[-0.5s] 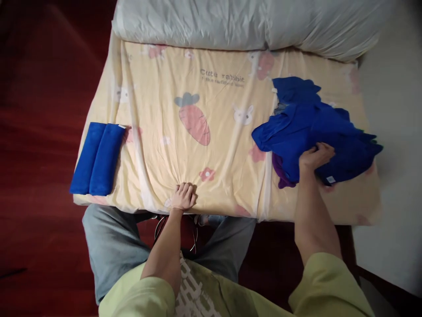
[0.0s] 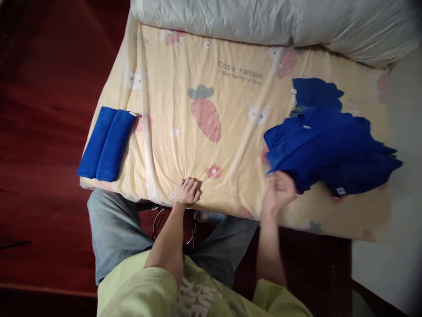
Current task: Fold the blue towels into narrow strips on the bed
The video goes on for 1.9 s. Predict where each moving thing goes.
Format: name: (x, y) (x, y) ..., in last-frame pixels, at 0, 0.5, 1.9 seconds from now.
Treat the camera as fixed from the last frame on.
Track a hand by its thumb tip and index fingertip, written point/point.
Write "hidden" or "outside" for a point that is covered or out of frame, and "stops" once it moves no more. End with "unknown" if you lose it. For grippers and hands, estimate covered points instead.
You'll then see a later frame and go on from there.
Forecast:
blue towel with white tag: (300, 160) (214, 187) outside
right hand: (269, 176)/(270, 175) (223, 205)/(224, 202) unknown

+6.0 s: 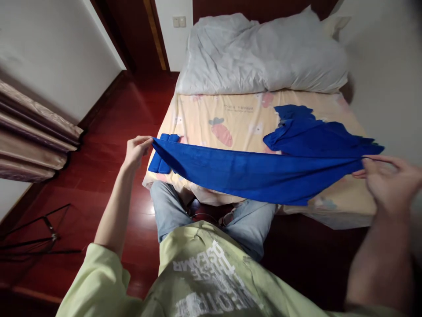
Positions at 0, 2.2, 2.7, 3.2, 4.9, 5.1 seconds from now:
blue towel with white tag: (254, 175) (233, 164) (233, 163) (227, 169) (228, 172) (229, 169)
left hand: (153, 140)/(152, 140) (179, 172)/(179, 173) (180, 172)/(179, 174) (172, 179)/(170, 178) (183, 143)/(184, 143) (183, 140)/(183, 140)

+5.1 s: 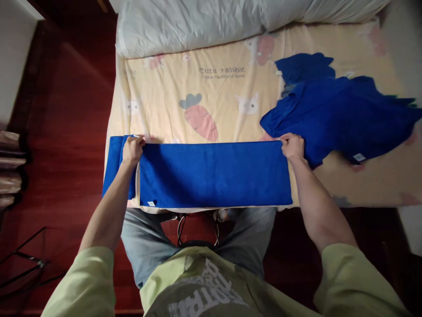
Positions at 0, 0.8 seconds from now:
left hand: (143, 144)/(145, 143) (164, 160)/(157, 149)
right hand: (282, 140)/(280, 139) (263, 153)/(272, 143)

